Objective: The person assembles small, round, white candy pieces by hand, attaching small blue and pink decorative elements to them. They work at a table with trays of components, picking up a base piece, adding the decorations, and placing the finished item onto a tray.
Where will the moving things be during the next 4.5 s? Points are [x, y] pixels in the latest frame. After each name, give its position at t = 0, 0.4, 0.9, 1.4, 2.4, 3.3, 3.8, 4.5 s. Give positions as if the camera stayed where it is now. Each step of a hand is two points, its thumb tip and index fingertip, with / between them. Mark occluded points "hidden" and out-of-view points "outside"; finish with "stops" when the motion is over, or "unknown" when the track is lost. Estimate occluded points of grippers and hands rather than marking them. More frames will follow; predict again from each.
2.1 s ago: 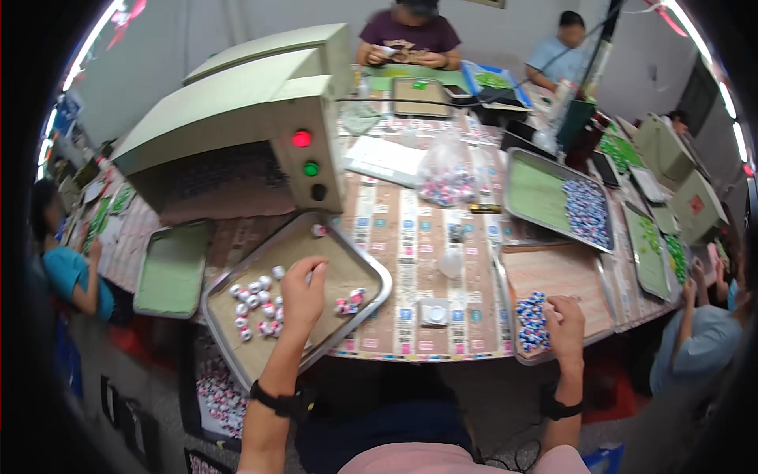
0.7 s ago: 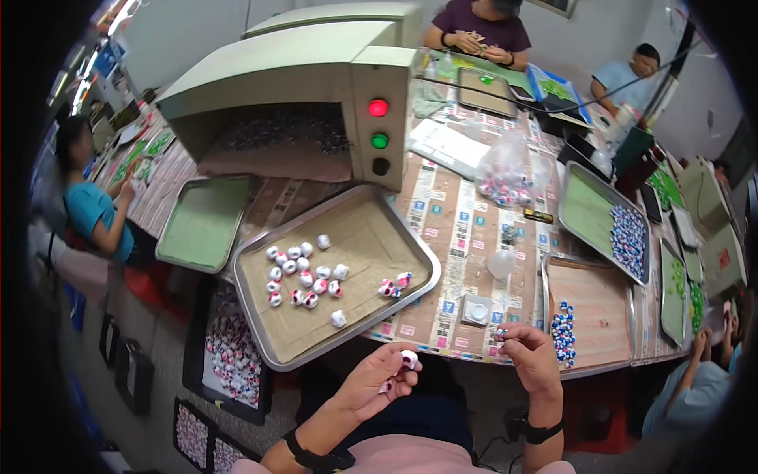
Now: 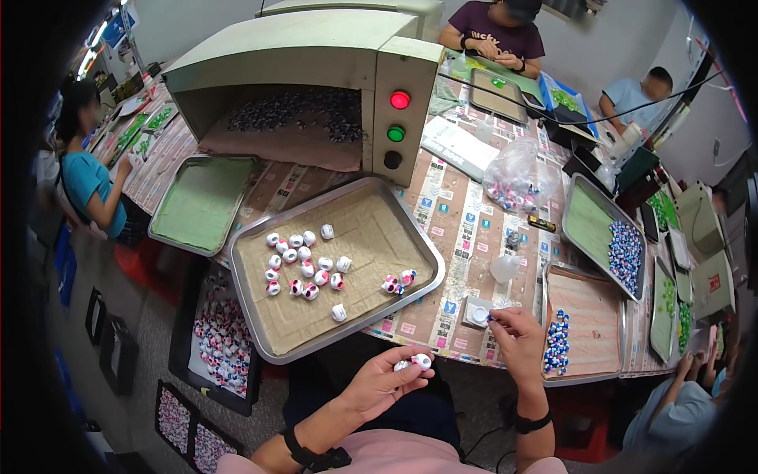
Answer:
white round candy piece: [422, 361] [432, 363] [436, 359] [433, 362] [384, 288] [381, 294] stops
white round candy piece: [402, 366] [410, 369] [416, 367] [410, 368] [358, 299] [417, 366] [418, 367] [431, 372]
blue and pink decoration: [490, 319] [490, 317] [456, 355] [442, 363] [392, 295] stops
blue and pink decoration: hidden hidden hidden hidden hidden [554, 332] [496, 333] [489, 316]
left hand: [416, 365]/[426, 349] [424, 369]/[435, 354] [430, 367]/[438, 350] [430, 370]/[433, 354] [375, 301]/[377, 285] [406, 363]/[422, 348] [404, 365]/[418, 352] [422, 373]/[434, 361]
right hand: [493, 323]/[494, 314] [488, 320]/[488, 311] [460, 360]/[459, 348] [446, 372]/[444, 360] [573, 336]/[576, 324] [553, 333]/[547, 329] [496, 337]/[495, 328] [487, 317]/[487, 312]

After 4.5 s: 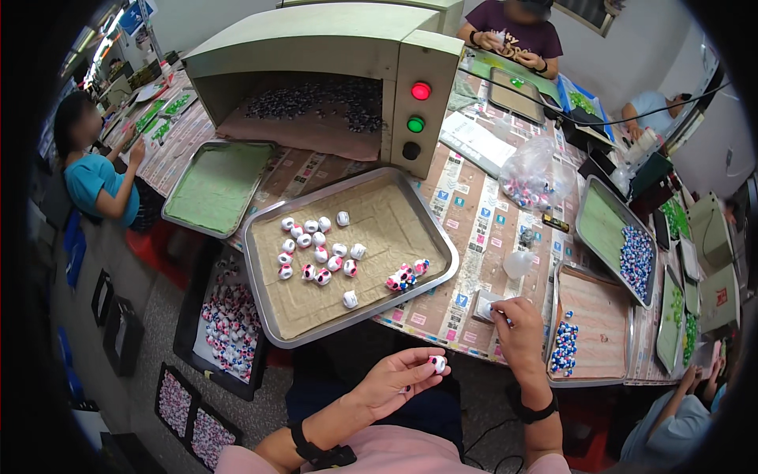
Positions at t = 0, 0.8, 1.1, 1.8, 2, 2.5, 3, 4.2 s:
white round candy piece: [438, 364] [448, 352] [444, 357] [395, 256] stops
white round candy piece: [349, 299] [349, 299] [349, 299] [343, 299] [341, 299] [336, 299] [391, 354] [430, 364]
blue and pink decoration: [499, 312] [459, 353] [453, 358] [405, 258] [412, 260] stops
blue and pink decoration: hidden hidden hidden hidden hidden hidden [564, 316] [501, 313]
left hand: [429, 365]/[441, 353] [440, 360]/[447, 343] [439, 365]/[443, 347] [398, 262]/[397, 248] [390, 264]/[385, 251] [341, 303]/[337, 293] [384, 344]/[396, 341] [427, 363]/[434, 354]
right hand: [497, 313]/[497, 307] [463, 359]/[464, 348] [456, 363]/[457, 355] [520, 345]/[520, 334] [547, 346]/[547, 339] [581, 338]/[582, 330] [565, 318]/[563, 312] [498, 313]/[499, 307]

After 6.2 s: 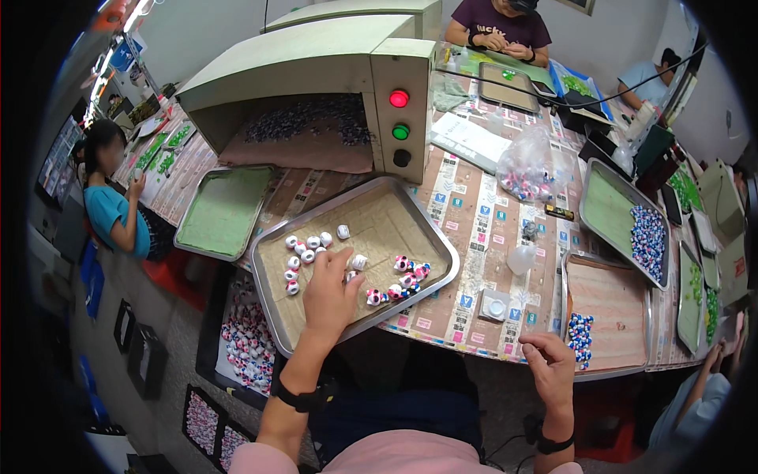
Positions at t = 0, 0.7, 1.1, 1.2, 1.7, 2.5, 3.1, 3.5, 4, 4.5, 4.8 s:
white round candy piece: hidden hidden hidden hidden [402, 351] [431, 361] [447, 356] [449, 357] [446, 362] [349, 307] [351, 310]
white round candy piece: hidden hidden hidden hidden [385, 366] [417, 378] [419, 375] [420, 373] [421, 371] [392, 359] [374, 351]
white round candy piece: hidden hidden hidden hidden [383, 381] [408, 392] [420, 390] [421, 392] hidden hidden hidden
blue and pink decoration: hidden hidden hidden hidden [572, 335] [504, 309] [468, 352] [462, 357] [457, 362] [359, 308] [361, 310]
left hand: [365, 281]/[355, 255] [308, 288]/[307, 267] [275, 284]/[294, 282] [284, 295]/[305, 291] [390, 344]/[418, 338] [425, 360]/[442, 354] [439, 359]/[451, 350] [442, 364]/[451, 350] [441, 367]/[447, 355] [352, 309]/[349, 301] [338, 301]/[332, 305]
right hand: [526, 347]/[524, 339] [585, 334]/[585, 327] [588, 327]/[587, 315] [588, 327]/[586, 318] [569, 336]/[570, 328] [504, 312]/[504, 304] [474, 357]/[475, 343] [465, 363]/[466, 350] [460, 370]/[459, 355] [566, 341]/[566, 332] [599, 337]/[601, 327]

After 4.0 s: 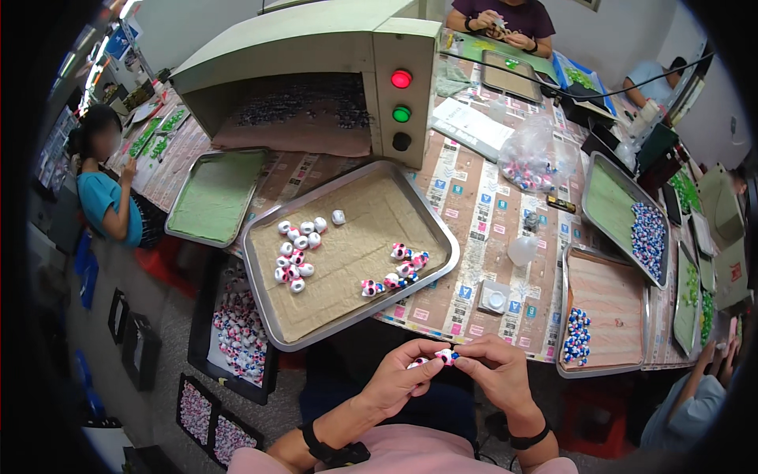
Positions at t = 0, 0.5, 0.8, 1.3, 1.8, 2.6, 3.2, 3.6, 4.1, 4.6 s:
white round candy piece: [444, 355] [344, 296] stops
white round candy piece: [418, 364] [389, 352] [370, 343] [337, 327] [407, 358] [431, 369] [439, 363] [439, 365] [419, 347] [357, 270]
white round candy piece: hidden hidden hidden [337, 355] [396, 372] [408, 382] [417, 365] [412, 369] [391, 350] hidden
blue and pink decoration: [455, 355] [354, 298] stops
blue and pink decoration: hidden hidden hidden [582, 319] [590, 318] [505, 302] [456, 359] [448, 366] [427, 350] [366, 271]
left hand: [438, 360]/[445, 348] [347, 298]/[344, 290] [332, 290]/[326, 294] [327, 306]/[343, 323] [398, 346]/[415, 347] [416, 364]/[428, 355] [426, 365]/[436, 352] [430, 369]/[435, 356] [411, 345]/[418, 331] [350, 266]/[353, 257]
right hand: [458, 364]/[458, 349] [565, 336]/[565, 327] [598, 333]/[600, 323] [583, 324]/[585, 316] [588, 320]/[588, 311] [504, 305]/[504, 297] [463, 365]/[464, 351] [452, 373]/[453, 360] [464, 370]/[466, 354] [568, 334]/[568, 327]

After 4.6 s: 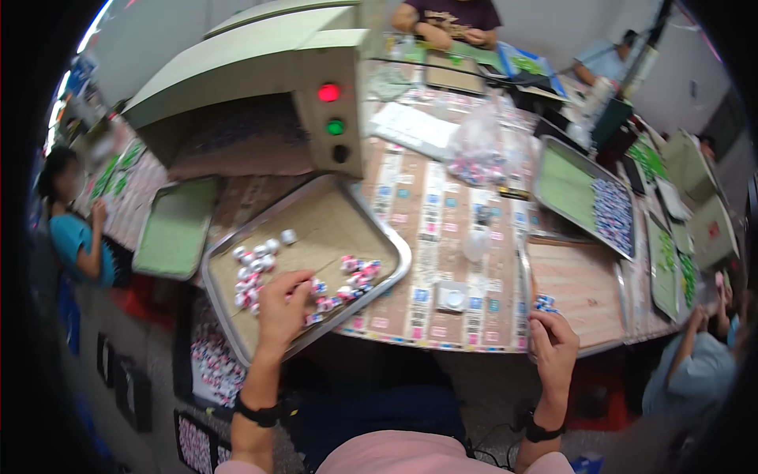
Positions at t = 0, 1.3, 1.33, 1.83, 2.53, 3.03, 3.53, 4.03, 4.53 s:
white round candy piece: hidden [402, 364] [404, 365] [407, 368] [409, 372] [408, 365] [409, 366] [410, 373] [323, 281]
blue and pink decoration: hidden [476, 345] [469, 349] [451, 351] [464, 301] [459, 306] [420, 367] [418, 375] [334, 274]
left hand: [307, 284]/[309, 274] [392, 365]/[413, 350] [391, 365]/[414, 351] [398, 373]/[412, 354] [397, 375]/[410, 359] [403, 374]/[410, 354] [407, 375]/[410, 357] [409, 379]/[412, 362] [336, 283]/[330, 265]
right hand: [538, 323]/[536, 316] [484, 355]/[479, 342] [475, 360]/[470, 346] [452, 360]/[447, 343] [469, 306]/[468, 296] [464, 314]/[463, 306] [426, 374]/[424, 363] [426, 381]/[421, 366] [474, 343]/[473, 332]

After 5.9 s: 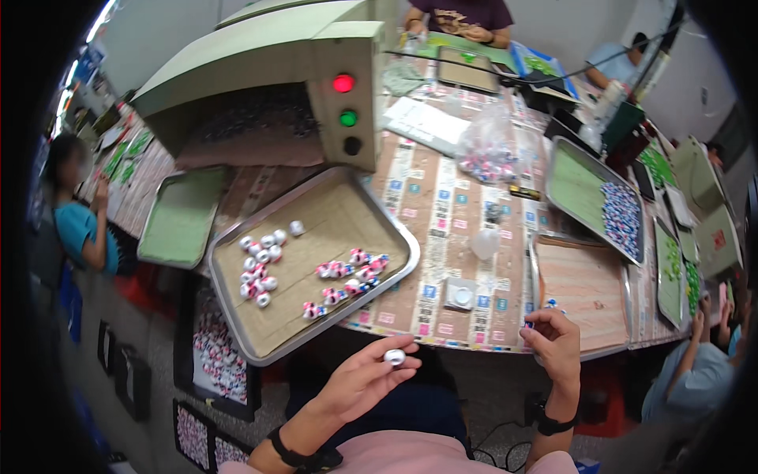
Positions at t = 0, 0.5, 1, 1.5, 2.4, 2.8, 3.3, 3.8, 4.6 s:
white round candy piece: [394, 357] [396, 355] [408, 356] [414, 354] [342, 272] [363, 277] stops
blue and pink decoration: [528, 326] [477, 303] [474, 295] [429, 354] [354, 263] hidden hidden hidden hidden
handful of white candy pieces: hidden hidden hidden hidden [264, 250] [262, 268] [261, 291] [260, 314] [376, 383]
left hand: [391, 362]/[407, 340] [391, 359]/[404, 343] [400, 361]/[413, 344] [410, 360]/[418, 342] [358, 270]/[352, 255] [323, 244]/[311, 218] [301, 245]/[296, 226] [248, 286]/[265, 279] [372, 379]/[388, 362]
right hand: [525, 331]/[526, 319] [480, 310]/[479, 298] [473, 301]/[472, 293] [437, 361]/[435, 346] [446, 351]/[443, 337] [450, 357]/[447, 346] [456, 359]/[453, 350] [565, 311]/[566, 301] [553, 303]/[552, 292]

